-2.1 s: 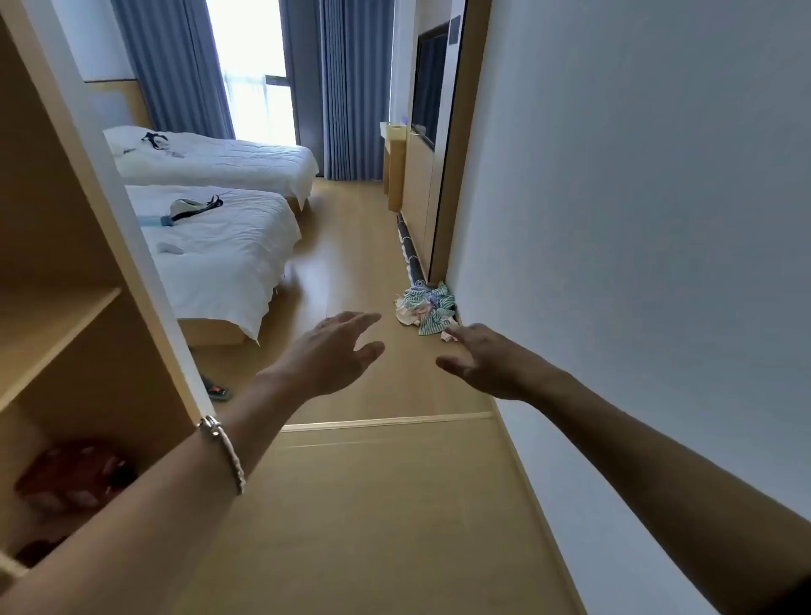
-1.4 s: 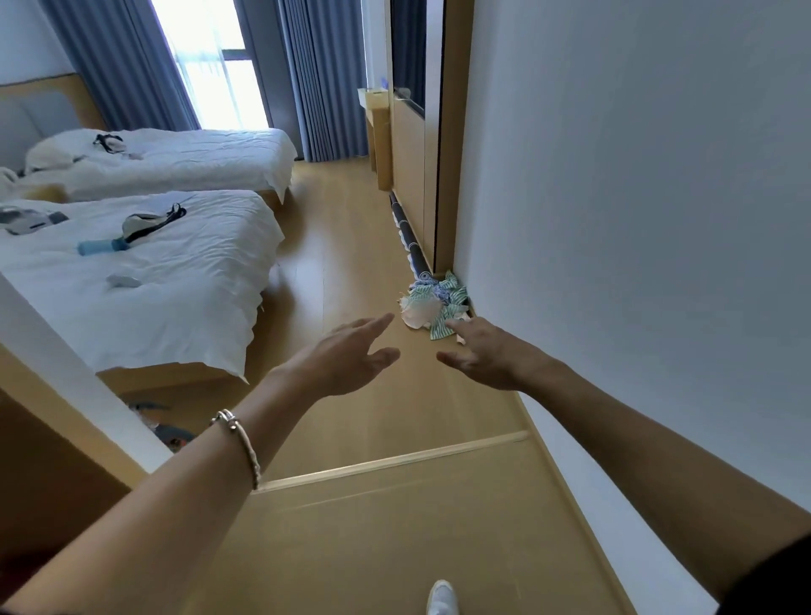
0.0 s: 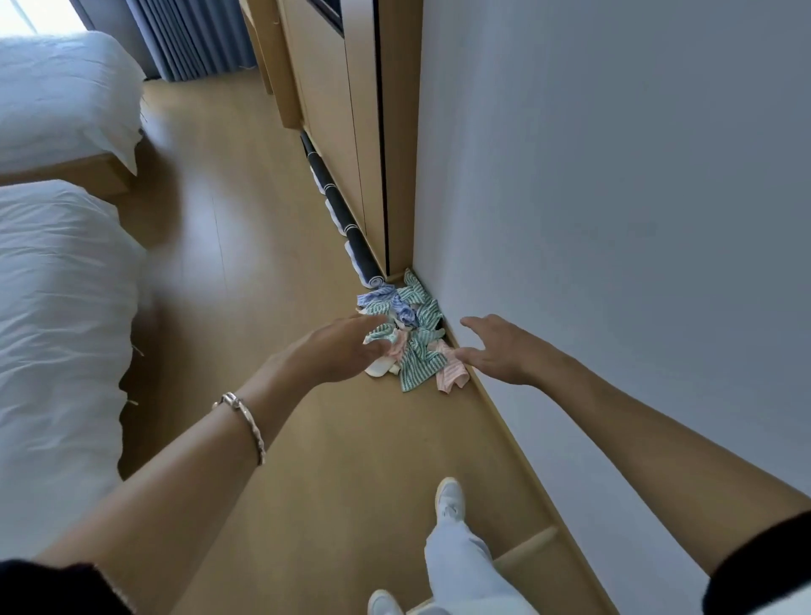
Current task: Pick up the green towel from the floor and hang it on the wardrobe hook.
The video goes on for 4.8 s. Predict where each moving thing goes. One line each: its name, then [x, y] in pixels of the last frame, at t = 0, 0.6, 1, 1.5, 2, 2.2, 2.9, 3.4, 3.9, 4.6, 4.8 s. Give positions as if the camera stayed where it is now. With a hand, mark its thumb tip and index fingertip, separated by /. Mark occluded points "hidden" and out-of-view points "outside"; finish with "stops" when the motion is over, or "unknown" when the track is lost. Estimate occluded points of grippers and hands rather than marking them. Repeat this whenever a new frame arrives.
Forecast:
light green zigzag towel: hidden [382, 328] [382, 328] [382, 328] [376, 331] [372, 307] [336, 47] outside [42, 117] hidden hidden
left hand: [391, 338]/[391, 311] [375, 260]/[373, 255] [385, 286]/[384, 284] [374, 325]/[373, 318] [368, 346]/[365, 341] [369, 316]/[366, 308] [298, 32]/[292, 27] outside outside unknown
right hand: [453, 347]/[461, 315] [415, 264]/[415, 261] [413, 292]/[416, 293] [395, 327]/[398, 332] [384, 332]/[386, 330] [376, 306]/[379, 304] [334, 24]/[334, 26] outside [13, 22]/[25, 19] unknown

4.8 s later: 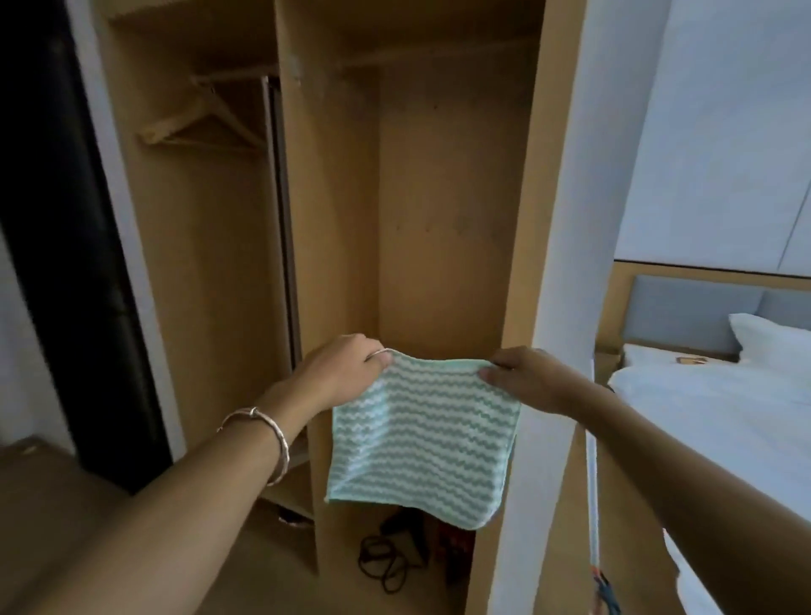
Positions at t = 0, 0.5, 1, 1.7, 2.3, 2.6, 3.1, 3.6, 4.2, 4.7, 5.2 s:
light green zigzag towel: [424, 435] [361, 351] [368, 295] [317, 176] [298, 138] [295, 147] [303, 154] [302, 155] [308, 154] [293, 121] hidden
left hand: [391, 349]/[374, 373] [349, 287]/[356, 296] [361, 249]/[359, 257] [314, 106]/[308, 105] [299, 57]/[291, 52] [292, 69]/[293, 60] [293, 88]/[287, 82] [298, 96]/[290, 86] [308, 106]/[296, 89] [327, 149]/[323, 145] [508, 133]/[512, 133]
right hand: [478, 366]/[491, 388] [408, 313]/[402, 319] [375, 263]/[379, 271] [326, 122]/[314, 123] [307, 89]/[297, 66] [295, 86]/[294, 80] [294, 92]/[293, 91] [303, 96]/[303, 93] [313, 115]/[312, 107] [327, 153]/[328, 151] [514, 145]/[514, 139]

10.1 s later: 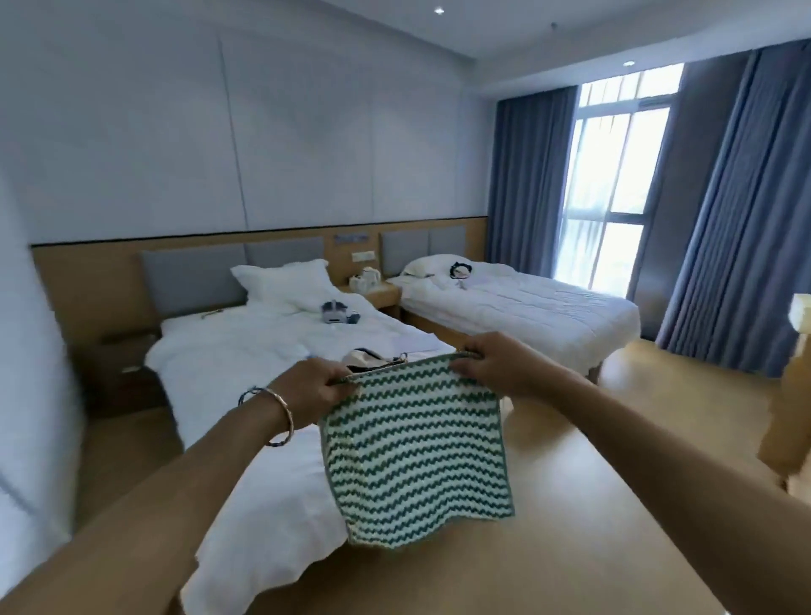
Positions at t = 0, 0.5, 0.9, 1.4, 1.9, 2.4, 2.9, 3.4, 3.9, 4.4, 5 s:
dark green zigzag towel: [418, 450] outside outside hidden hidden hidden hidden hidden hidden hidden hidden
left hand: [358, 385]/[357, 395] outside outside unknown
right hand: [447, 360]/[453, 374] outside outside unknown

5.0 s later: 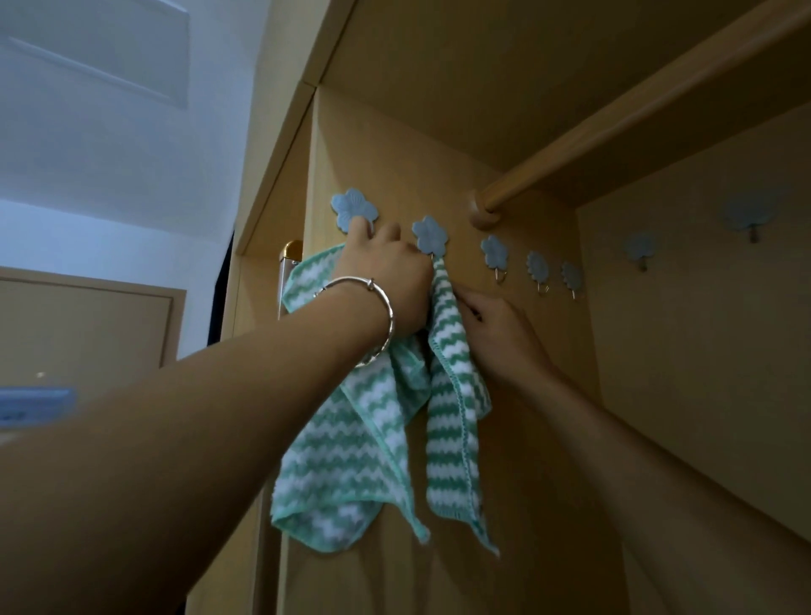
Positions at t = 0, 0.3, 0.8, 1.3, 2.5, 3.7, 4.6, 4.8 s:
left hand: [423, 281]/[402, 290] [430, 269]/[407, 275] [482, 387]/[490, 355] unknown
right hand: [450, 291]/[430, 285] [477, 287]/[474, 266] [530, 392]/[544, 380] unknown

